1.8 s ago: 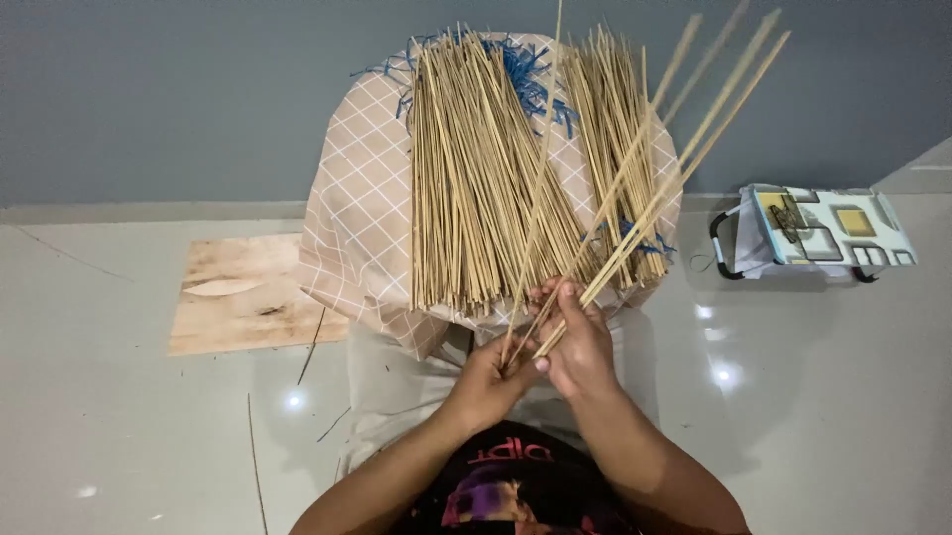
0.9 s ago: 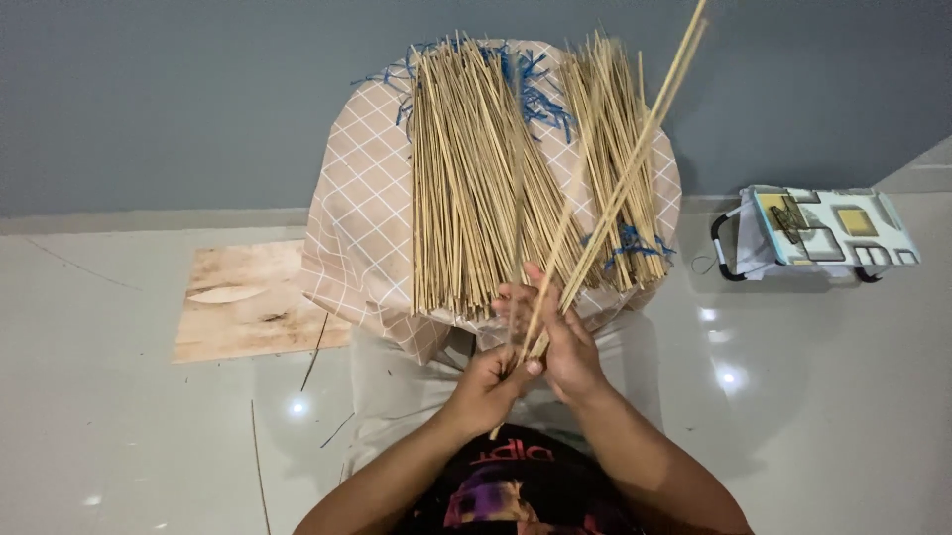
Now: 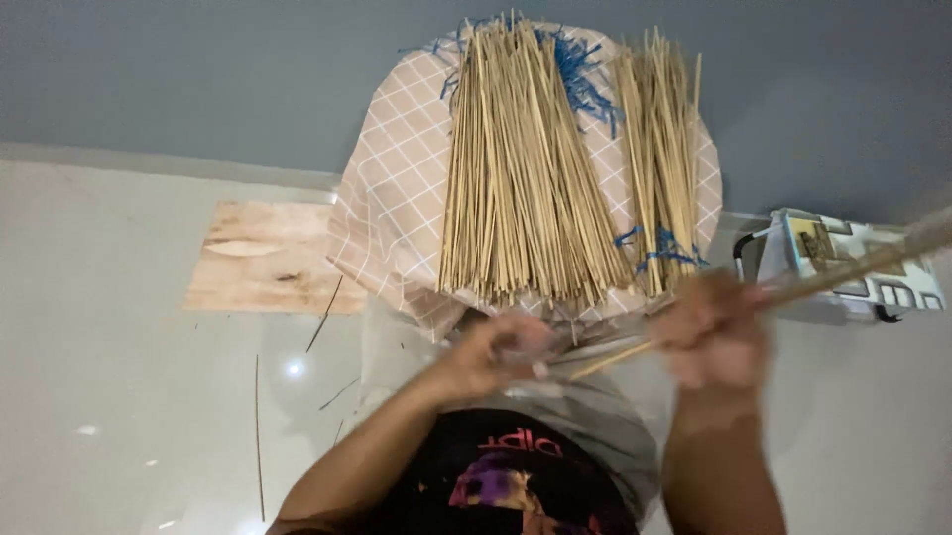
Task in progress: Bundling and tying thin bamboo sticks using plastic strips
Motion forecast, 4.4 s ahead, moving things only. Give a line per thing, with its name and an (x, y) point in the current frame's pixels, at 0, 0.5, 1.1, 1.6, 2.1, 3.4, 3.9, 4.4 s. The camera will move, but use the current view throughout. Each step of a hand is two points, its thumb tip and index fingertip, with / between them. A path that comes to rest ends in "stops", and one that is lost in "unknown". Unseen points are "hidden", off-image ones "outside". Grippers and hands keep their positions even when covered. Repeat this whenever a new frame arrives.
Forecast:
bundle of thin bamboo sticks: (766, 297) (725, 194) (659, 235) (655, 219) (627, 214) (754, 232) (782, 215) (747, 222)
thin bamboo stick: hidden hidden hidden (451, 180) (549, 213) hidden hidden hidden
thin bamboo stick: hidden hidden hidden hidden hidden (448, 180) (425, 153) (663, 155)
left hand: (542, 375)/(549, 337) (442, 236)/(429, 237) (447, 230)/(433, 232) (449, 228)/(437, 227) (546, 274)/(559, 262) (448, 236)/(437, 230) (417, 224)/(412, 224) (558, 320)/(567, 316)
right hand: (756, 296)/(720, 323) (656, 208)/(636, 245) (597, 320)/(596, 318) (577, 336)/(574, 337) (541, 365)/(548, 376) (676, 243)/(644, 256) (675, 245)/(641, 258) (564, 289)/(545, 278)

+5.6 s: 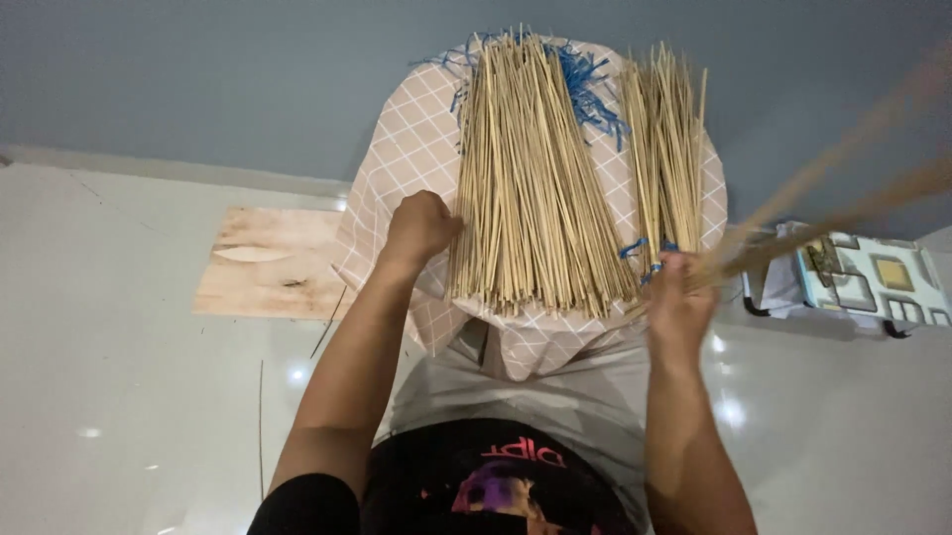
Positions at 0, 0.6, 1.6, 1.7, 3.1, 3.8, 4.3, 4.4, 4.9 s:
bundle of thin bamboo sticks: (781, 238) (789, 213) (750, 241) (755, 270) (816, 257) (750, 284) (780, 234) (764, 215) (784, 202)
thin bamboo stick: (458, 171) (424, 190) (633, 218) (655, 211) (831, 275) hidden hidden hidden hidden
left hand: (457, 222)/(446, 226) (422, 212)/(419, 216) (575, 326)/(573, 316) (579, 328)/(579, 315) (427, 228)/(426, 229) (584, 342)/(571, 330) (455, 229)/(447, 238) (460, 233)/(450, 234) (445, 224)/(442, 227)
right hand: (675, 251)/(657, 256) (665, 250)/(645, 257) (596, 288)/(578, 276) (603, 294)/(582, 287) (771, 241)/(727, 264) (675, 277)/(628, 294) (692, 239)/(664, 261) (669, 248)/(646, 272) (671, 248)/(646, 269)

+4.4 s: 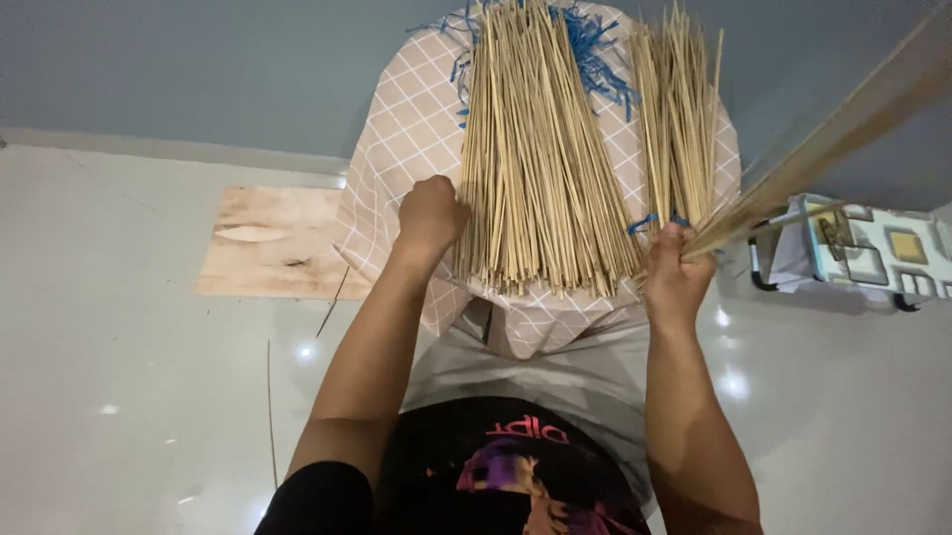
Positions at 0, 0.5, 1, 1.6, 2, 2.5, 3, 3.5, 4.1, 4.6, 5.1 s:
bundle of thin bamboo sticks: (773, 186) (794, 172) (769, 215) (800, 218) (796, 205) (803, 192) (778, 166) (749, 180) (843, 228) (782, 207) (798, 202)
thin bamboo stick: hidden (453, 143) (711, 208) hidden hidden hidden hidden hidden hidden hidden hidden
thin bamboo stick: hidden hidden hidden hidden (449, 153) (576, 96) (598, 124) (596, 103) hidden hidden hidden
left hand: (459, 207)/(449, 208) (443, 197)/(441, 201) (583, 314)/(598, 301) (458, 211)/(446, 212) (437, 216)/(432, 215) (510, 261)/(517, 257) (534, 281)/(539, 268) (535, 280)/(533, 266) (470, 236)/(466, 236) (453, 188)/(444, 191) (456, 183)/(432, 183)
right hand: (674, 221)/(650, 246) (676, 221)/(650, 243) (639, 254)/(617, 257) (715, 213)/(689, 221) (697, 226)/(663, 232) (641, 228)/(613, 217) (603, 240)/(575, 235) (627, 235)/(603, 242) (835, 199)/(791, 228) (701, 215)/(674, 240) (694, 214)/(669, 237)

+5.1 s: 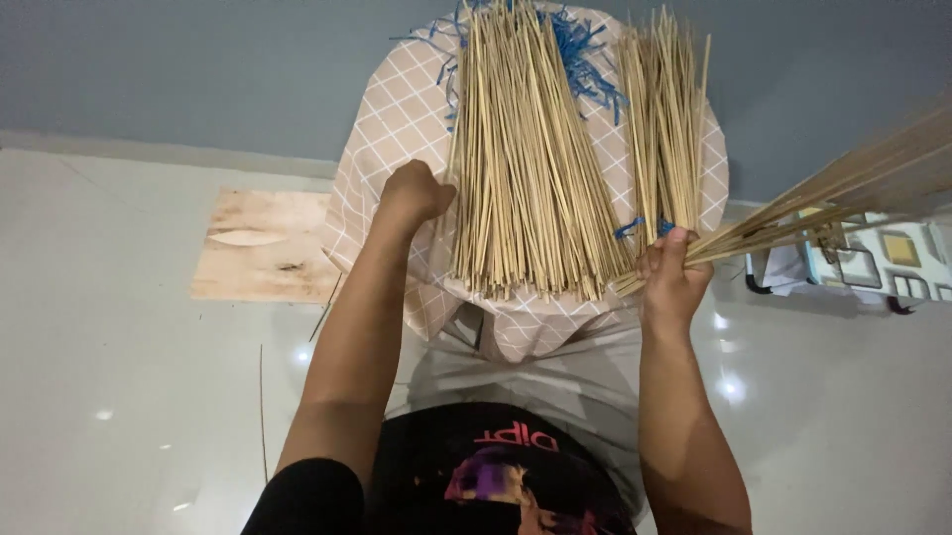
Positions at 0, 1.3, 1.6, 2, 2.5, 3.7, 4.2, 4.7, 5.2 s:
bundle of thin bamboo sticks: (788, 215) (587, 107) (411, 186) (457, 144) (594, 148) (802, 231) (777, 209) (770, 215) (821, 293)
thin bamboo stick: (451, 156) hidden hidden (433, 149) (455, 135) hidden hidden hidden hidden
left hand: (449, 194)/(426, 193) (444, 223)/(453, 208) (451, 221)/(451, 217) (430, 209)/(432, 189) (445, 193)/(480, 192) (525, 298)/(527, 282) (633, 319)/(615, 245) (599, 335)/(589, 353) (491, 263)/(491, 269)
right hand: (686, 226)/(661, 249) (557, 197)/(555, 180) (531, 217)/(519, 204) (572, 222)/(564, 197) (520, 282)/(514, 274) (756, 216)/(742, 233) (714, 219)/(670, 256) (685, 259)/(653, 297) (815, 291)/(760, 332)

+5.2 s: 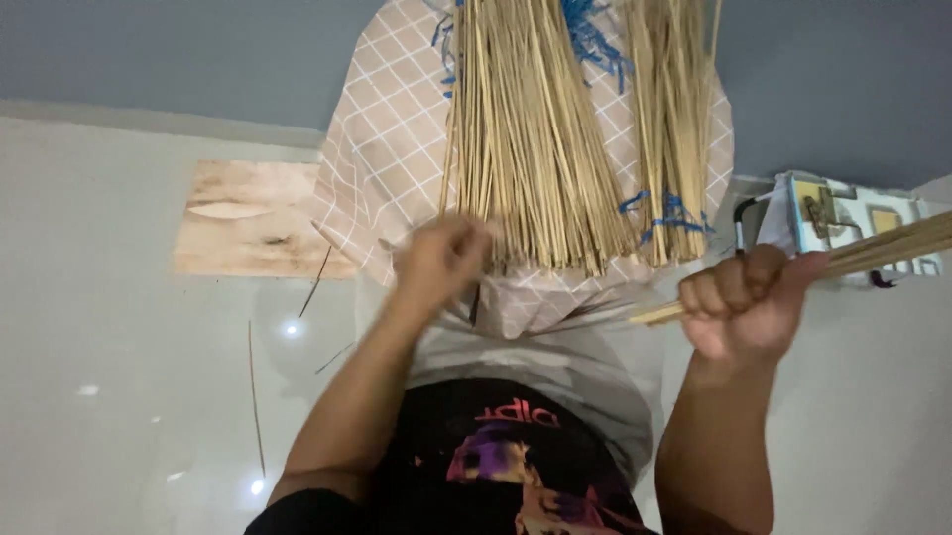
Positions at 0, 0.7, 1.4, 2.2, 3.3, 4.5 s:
bundle of thin bamboo sticks: (833, 263) (795, 249) (771, 178) (722, 148) (323, 143) (264, 141)
thin bamboo stick: (449, 134) (399, 154) hidden hidden hidden hidden
left hand: (485, 238)/(485, 244) (362, 216)/(348, 220) (528, 304)/(539, 288) (568, 292)/(552, 261) (428, 193)/(454, 247) (465, 203)/(471, 244)
right hand: (828, 262)/(766, 304) (747, 249)/(709, 293) (602, 257)/(584, 230) (640, 195)/(632, 225) (512, 310)/(512, 284) (642, 252)/(596, 206)

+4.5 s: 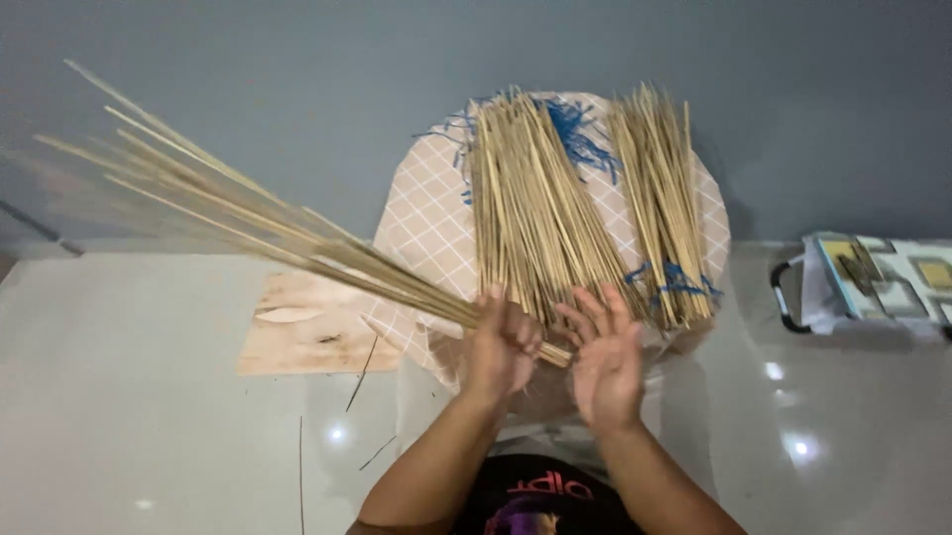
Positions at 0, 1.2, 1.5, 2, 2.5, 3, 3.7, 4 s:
bundle of thin bamboo sticks: (327, 253) (381, 196) (361, 192) (324, 274) (373, 248) (397, 374) (335, 319) (345, 317)
left hand: (486, 287)/(494, 322) (524, 301)/(496, 319) (485, 294)/(492, 337) (509, 346)/(490, 386) (512, 353)/(513, 313) (526, 376)/(518, 362) (449, 250)/(447, 258) (459, 250)/(445, 259)
right hand: (643, 317)/(602, 280) (524, 368)/(511, 353) (520, 379)/(517, 381) (535, 398)/(531, 410) (527, 396)/(543, 417) (556, 369)/(564, 361) (482, 116)/(477, 116) (462, 111)/(465, 113)

